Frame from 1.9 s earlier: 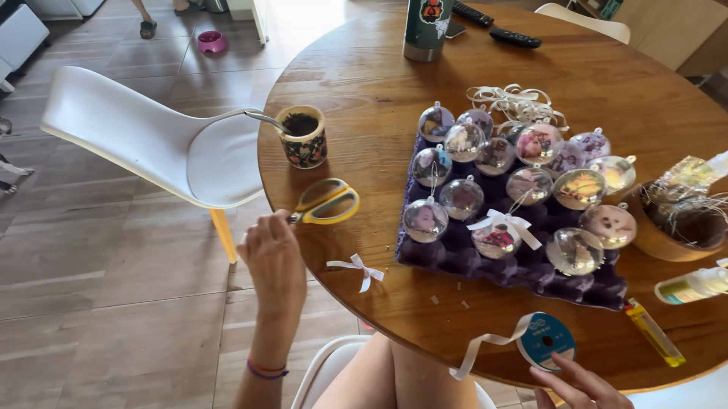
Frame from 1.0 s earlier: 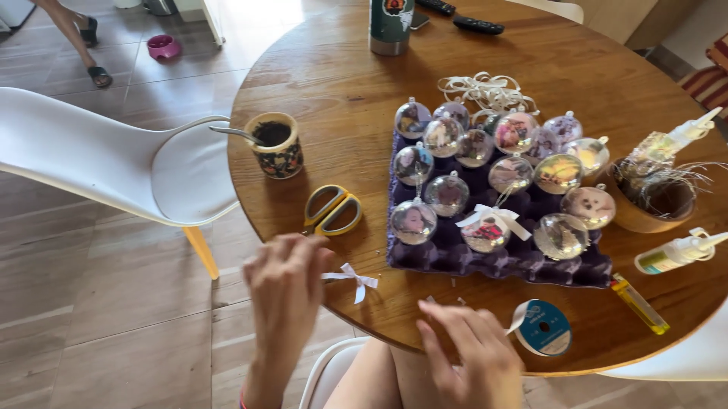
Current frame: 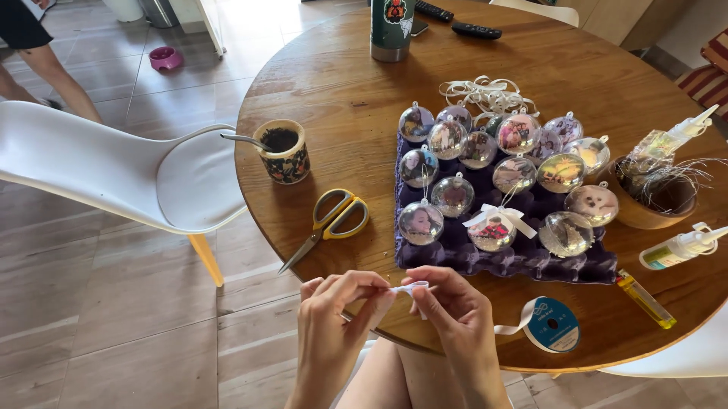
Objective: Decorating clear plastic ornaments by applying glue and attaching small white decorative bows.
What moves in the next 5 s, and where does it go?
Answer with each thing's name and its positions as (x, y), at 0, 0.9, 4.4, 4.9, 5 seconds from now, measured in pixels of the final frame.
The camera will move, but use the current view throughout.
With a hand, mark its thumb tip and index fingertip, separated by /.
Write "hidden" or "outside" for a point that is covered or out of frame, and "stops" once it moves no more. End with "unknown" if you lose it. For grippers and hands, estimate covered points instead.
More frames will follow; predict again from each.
small white ribbon bow: (407, 289) (425, 338) hidden hidden (438, 330)
left hand: (394, 291)/(388, 294) (429, 340)/(432, 337) unknown
right hand: (417, 289)/(410, 275) (439, 343)/(451, 299) unknown

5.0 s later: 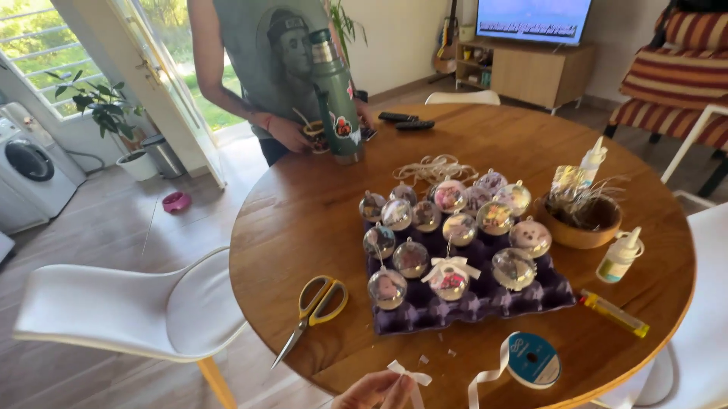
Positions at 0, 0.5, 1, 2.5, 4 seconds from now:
small white ribbon bow: (409, 377) (410, 357) (397, 341) (387, 268) (385, 269)
left hand: (412, 376)/(416, 380) (405, 363)/(402, 358) (391, 350)/(390, 340) (365, 271)/(363, 275) (363, 268)/(363, 273)

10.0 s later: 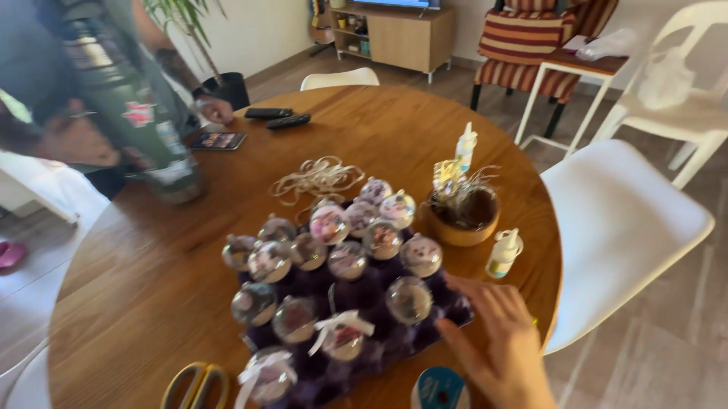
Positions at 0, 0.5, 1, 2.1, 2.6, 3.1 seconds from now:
clear plastic ball ornament: (408, 300) (407, 301) (411, 326) outside outside outside
right hand: (433, 328)/(446, 279) (395, 317)/(412, 271) (405, 363)/(426, 298) outside unknown

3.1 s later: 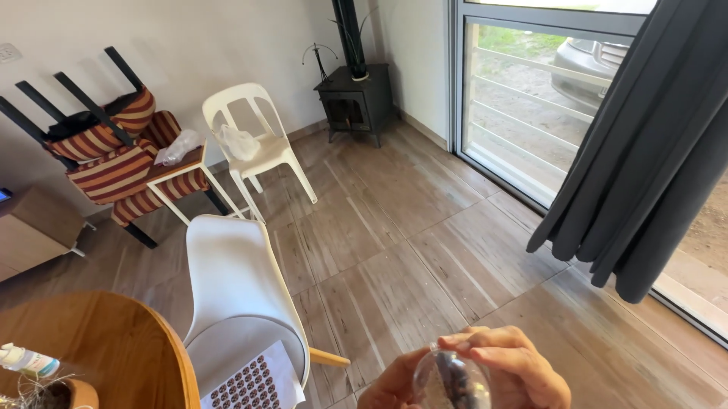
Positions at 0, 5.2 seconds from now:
clear plastic ball ornament: (450, 382) outside
right hand: (497, 395)/(465, 353) outside

